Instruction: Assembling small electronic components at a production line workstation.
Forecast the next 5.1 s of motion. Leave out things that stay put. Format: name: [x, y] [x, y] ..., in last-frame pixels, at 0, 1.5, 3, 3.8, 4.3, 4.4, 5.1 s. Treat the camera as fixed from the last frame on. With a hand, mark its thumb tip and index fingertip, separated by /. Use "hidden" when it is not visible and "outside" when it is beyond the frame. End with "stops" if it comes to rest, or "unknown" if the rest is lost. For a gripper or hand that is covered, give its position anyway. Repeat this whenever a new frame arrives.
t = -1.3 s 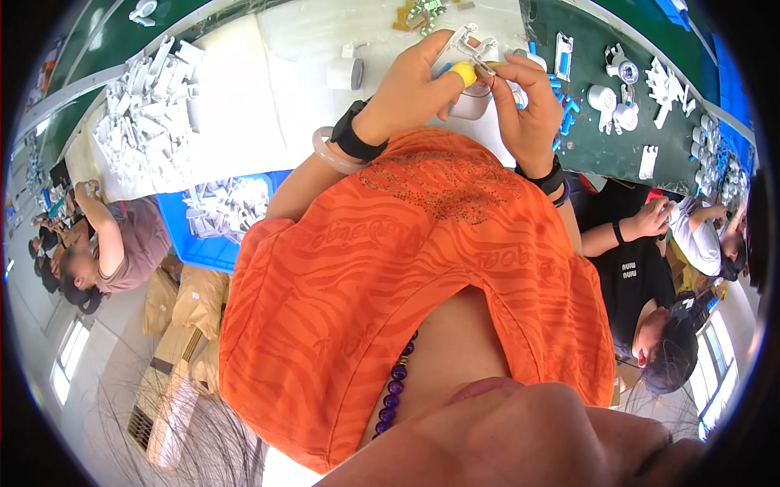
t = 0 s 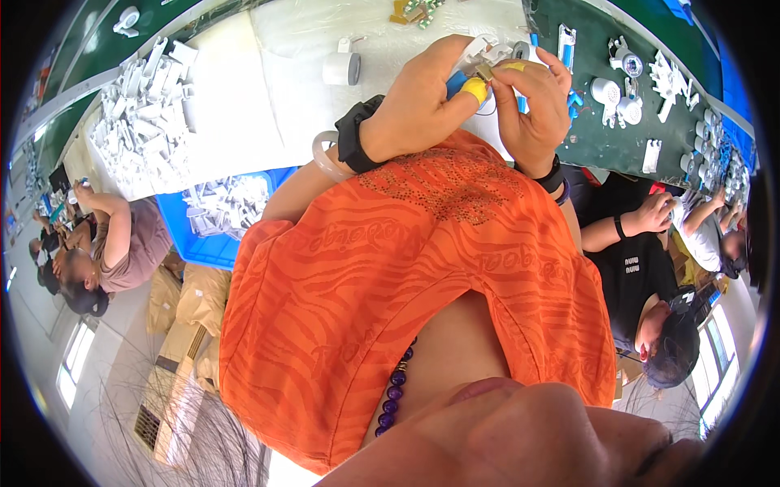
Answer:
white lamp assembly with blue battery: [475, 67] [476, 68] outside stops
white lamp assembly with blue battery: [606, 96] [606, 96] [601, 105] [519, 114] [494, 80] [492, 79] [494, 59]
left hand: [476, 94]/[479, 54] [465, 66]/[476, 50] outside [482, 90]/[485, 61] [488, 83]/[497, 67] [486, 75]/[496, 68] [471, 61]/[484, 41]
right hand: [488, 77]/[499, 74] [481, 70]/[487, 62] [613, 101]/[607, 104] [544, 103]/[519, 56] [511, 97]/[502, 77] [506, 98]/[501, 80] [509, 91]/[518, 93]

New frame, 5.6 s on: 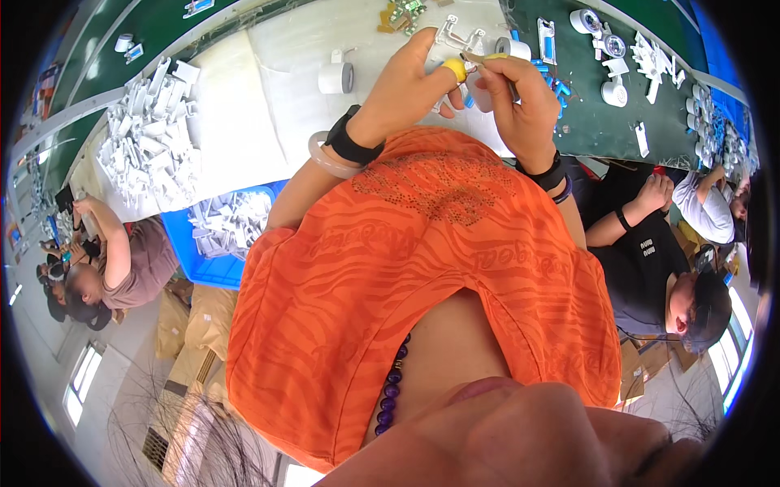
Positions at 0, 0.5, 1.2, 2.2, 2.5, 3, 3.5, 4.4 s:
white lamp assembly with blue battery: [463, 58] [469, 61] [473, 65] [410, 2] outside outside stops
white lamp assembly with blue battery: [614, 89] [614, 89] [614, 89] [614, 89] [615, 73] [604, 95] [570, 78] [470, 62]
left hand: [456, 71]/[464, 45] [462, 83]/[468, 62] [470, 84]/[478, 60] outside outside outside [481, 43]/outside [456, 44]/[468, 30]
right hand: [485, 74]/[488, 64] [484, 75]/[489, 66] [486, 83]/[490, 73] [524, 38]/[529, 29] [607, 75]/[624, 76] [607, 89]/[609, 86] [579, 56]/[567, 43] [494, 61]/[498, 50]

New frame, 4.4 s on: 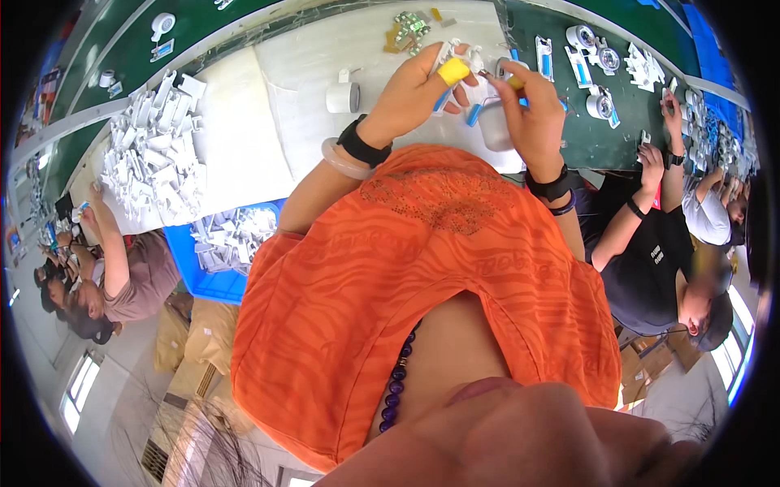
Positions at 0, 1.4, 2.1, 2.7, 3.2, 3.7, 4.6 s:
white lamp assembly with blue battery: [475, 85] [475, 82] [472, 82] [476, 79] [480, 90] outside outside
white lamp assembly with blue battery: [579, 51] [579, 51] [579, 51] [579, 51] [579, 51] [579, 51] [595, 72]
left hand: [462, 68]/[473, 53] [472, 108]/[472, 71] [467, 110]/[471, 78] [469, 100]/[478, 71] [459, 103]/[470, 87] outside [339, 12]/[345, 1]
right hand: [497, 84]/[501, 72] [483, 104]/[484, 92] [483, 102]/[483, 91] [484, 101]/[484, 92] [477, 106]/[480, 97] [555, 68]/[558, 62] [589, 68]/[590, 72]

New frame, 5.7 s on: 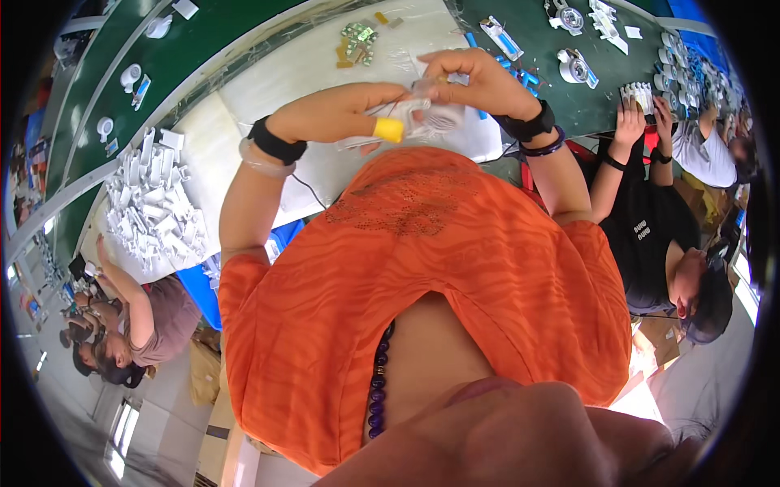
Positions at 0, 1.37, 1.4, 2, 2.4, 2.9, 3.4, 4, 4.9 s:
white lamp assembly with blue battery: [420, 112] [414, 74] [414, 74] [418, 77] [423, 78] [424, 80] [380, 95] [175, 29] [175, 29]
white lamp assembly with blue battery: [576, 68] [576, 68] [576, 68] [576, 68] [576, 68] [576, 68] [576, 68] [563, 71] [468, 107]
left hand: [398, 131]/[418, 111] [408, 97]/[415, 67] [408, 99]/[416, 68] [410, 100]/[417, 64] [414, 98]/[420, 66] [416, 92]/[421, 69] [374, 69]/[385, 61] [196, 66]/[190, 67] [443, 102]/[443, 65]
right hand: [431, 97]/[427, 92] [431, 90]/[431, 80] [432, 90]/[432, 80] [432, 92]/[431, 80] [435, 91]/[434, 82] [430, 93]/[431, 85] [418, 84]/[418, 72] [552, 50]/[565, 55] [480, 81]/[472, 95]

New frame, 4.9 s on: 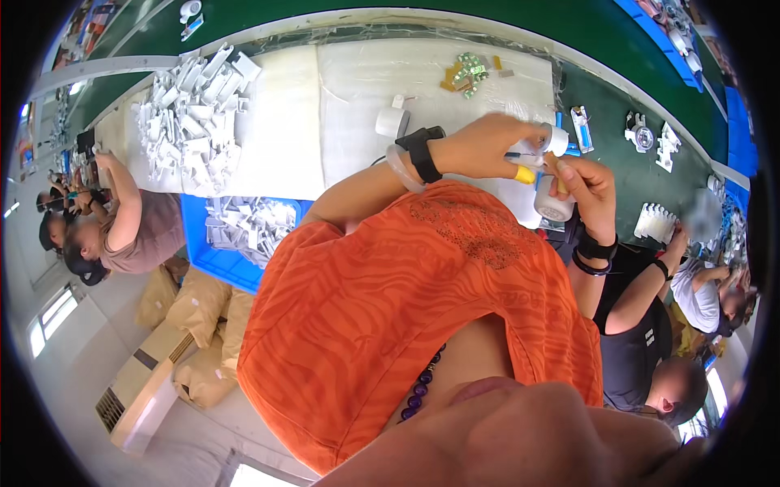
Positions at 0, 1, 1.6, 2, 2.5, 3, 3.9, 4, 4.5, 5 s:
white lamp assembly with blue battery: [544, 183] [511, 152] [520, 135] [520, 136] [520, 138] [513, 144] outside outside outside outside
white lamp assembly with blue battery: [639, 133] [639, 133] [639, 133] [639, 133] [639, 133] [639, 133] [623, 149] [622, 151] [616, 157] [529, 178]
left hand: [528, 169]/[541, 138] [502, 125]/[521, 126] [507, 147]/[527, 129] [510, 151]/[520, 136] [508, 155]/[519, 133] [495, 142]/[507, 133] outside outside/[281, 1] [420, 58]/[430, 41] [530, 177]/[549, 145]
right hand: [567, 168]/[553, 175] [533, 150]/[543, 142] [526, 153]/[533, 144] [525, 152]/[532, 144] [525, 155]/[530, 146] [506, 154]/[513, 150] [623, 131]/[633, 125] [623, 134]/[632, 130] [638, 151]/[633, 145] [570, 183]/[551, 162]

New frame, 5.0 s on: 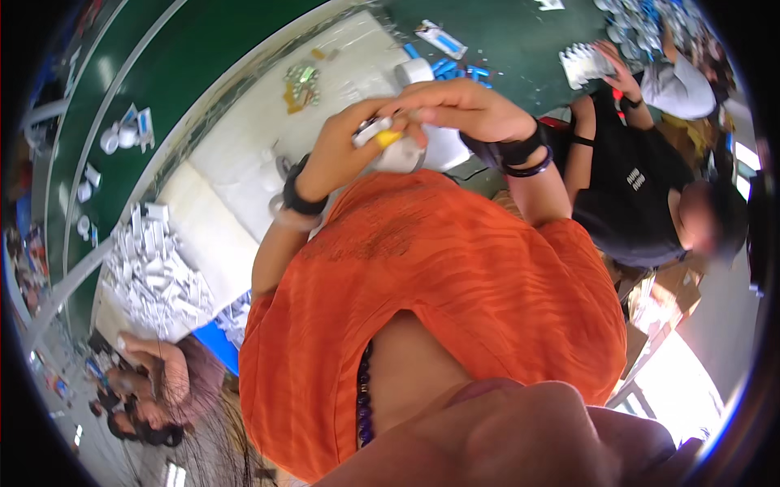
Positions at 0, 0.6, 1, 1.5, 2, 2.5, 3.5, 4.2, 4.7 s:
white lamp assembly with blue battery: [390, 140] [354, 151] [362, 163] [327, 191] [327, 197] [322, 197] [239, 136] hidden hidden
left hand: [393, 137]/[389, 95] [353, 146]/[354, 121] [334, 129]/[349, 116] [354, 156]/[361, 115] [363, 164]/[366, 123] [373, 159]/[371, 120] [218, 98]/[233, 92] [309, 126]/[314, 107] [376, 129]/[377, 117]
right hand: [423, 116]/[390, 113] [380, 137]/[381, 130] [378, 127]/[377, 119] [383, 142]/[379, 138] [382, 143]/[378, 141] [384, 141]/[381, 139] [430, 87]/[429, 77] [418, 98]/[432, 84] [409, 107]/[407, 101]

